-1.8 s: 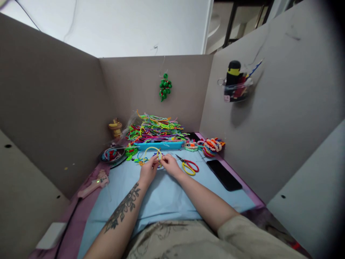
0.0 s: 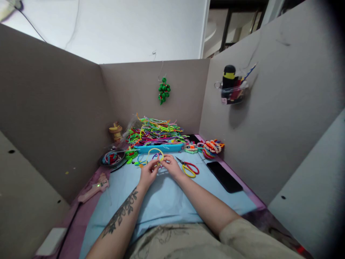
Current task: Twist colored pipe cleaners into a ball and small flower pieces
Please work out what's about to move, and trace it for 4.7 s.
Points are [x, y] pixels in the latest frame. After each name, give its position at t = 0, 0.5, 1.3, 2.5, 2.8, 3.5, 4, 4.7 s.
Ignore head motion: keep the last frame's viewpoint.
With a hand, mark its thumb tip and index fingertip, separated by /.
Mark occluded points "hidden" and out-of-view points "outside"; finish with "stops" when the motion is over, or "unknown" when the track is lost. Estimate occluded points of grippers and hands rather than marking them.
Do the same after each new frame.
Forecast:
right hand: [161, 161]/[161, 163] [160, 163]/[161, 165] [166, 160]/[164, 156] [167, 157]/[165, 155] [166, 158]/[165, 155] [161, 164]/[157, 163] [168, 157]/[166, 155] [167, 162]/[163, 159]

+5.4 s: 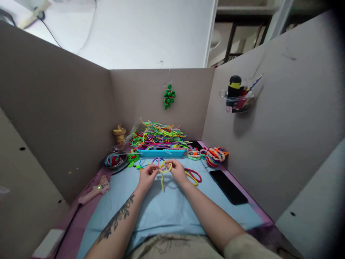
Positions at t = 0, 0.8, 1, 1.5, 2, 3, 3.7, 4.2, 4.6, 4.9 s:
multicolored twisted pipe cleaner piece: [161, 168] [155, 165] [155, 165] [151, 163] [153, 163] [159, 168] [160, 167] [160, 167] [159, 167] [158, 169]
left hand: [159, 170]/[158, 168] [154, 166]/[152, 164] [153, 165]/[150, 163] [149, 163]/[146, 161] [151, 164]/[148, 162] [158, 168]/[157, 165] [160, 169]/[159, 167] stops
right hand: [167, 165]/[166, 164] [157, 172]/[161, 168] [155, 174]/[156, 175] [158, 171]/[162, 167] [156, 174]/[155, 180] [162, 166]/[162, 164] [163, 166]/[160, 166] [163, 168]/[160, 167] [161, 169]/[160, 169] [162, 169]/[161, 171]

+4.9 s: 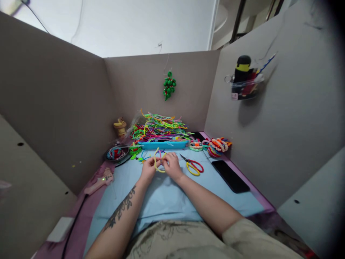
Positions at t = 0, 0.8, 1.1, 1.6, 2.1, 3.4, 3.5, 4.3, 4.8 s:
right hand: [163, 161]/[162, 162] [162, 169]/[158, 171] [163, 165]/[159, 157] [162, 164]/[160, 162] [161, 164]/[165, 158] unknown

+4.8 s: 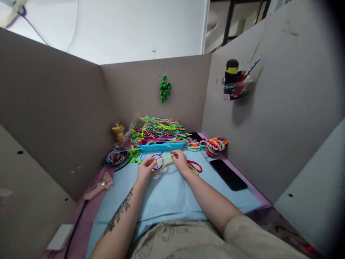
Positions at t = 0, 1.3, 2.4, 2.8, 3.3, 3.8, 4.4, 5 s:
multicolored twisted pipe cleaner piece: [159, 162] [162, 163] [160, 163] [159, 162] [155, 161] [151, 162] [159, 163] [160, 163]
left hand: [157, 162]/[155, 159] [160, 166]/[159, 162] [159, 164]/[157, 161] [158, 163]/[156, 160] [153, 160]/[150, 157] [150, 159]/[146, 157] [159, 164]/[157, 161] [160, 164]/[158, 162]
right hand: [174, 155]/[170, 154] [169, 157]/[168, 151] [167, 157]/[166, 162] [161, 167]/[160, 165] [161, 167]/[159, 162] [160, 187]/[158, 189] [163, 162]/[162, 161] [162, 163]/[160, 163]

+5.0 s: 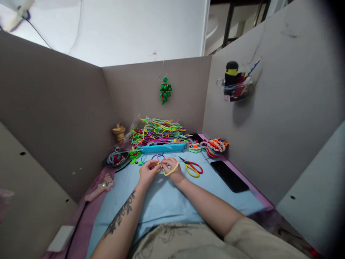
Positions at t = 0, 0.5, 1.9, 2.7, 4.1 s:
left hand: [161, 166]/[158, 163] [160, 164]/[157, 162] [154, 162]/[151, 160] [159, 164]/[157, 162] [161, 165]/[158, 159]
right hand: [163, 164]/[160, 164] [162, 165]/[159, 164] [161, 169]/[158, 171] [161, 164]/[161, 163] [163, 161]/[162, 164]

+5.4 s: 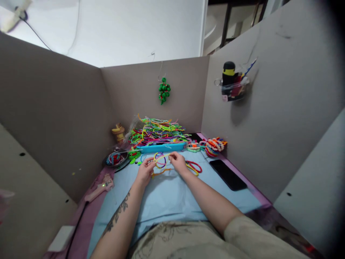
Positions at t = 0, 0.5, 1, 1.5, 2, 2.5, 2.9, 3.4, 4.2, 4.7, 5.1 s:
multicolored twisted pipe cleaner piece: [158, 162] [157, 162] [158, 163] [159, 165] [157, 163] [151, 162] [155, 163] [160, 164] [160, 166] [159, 164] [157, 165]
left hand: [156, 163]/[154, 159] [157, 162]/[154, 159] [158, 163]/[155, 160] [157, 163]/[155, 160] [155, 162]/[153, 159] [148, 160]/[145, 158] [154, 161]/[151, 159] [160, 165]/[157, 162] [160, 165]/[159, 164] [158, 163]/[155, 162] [156, 163]/[151, 162]
right hand: [170, 157]/[169, 157] [175, 153]/[173, 152] [169, 158]/[167, 157] [161, 165]/[162, 166] [157, 173]/[155, 164] [155, 189]/[153, 188] [162, 163]/[163, 165] [164, 162]/[163, 162] [162, 165]/[161, 166] [162, 168]/[159, 166] [158, 170]/[156, 172]

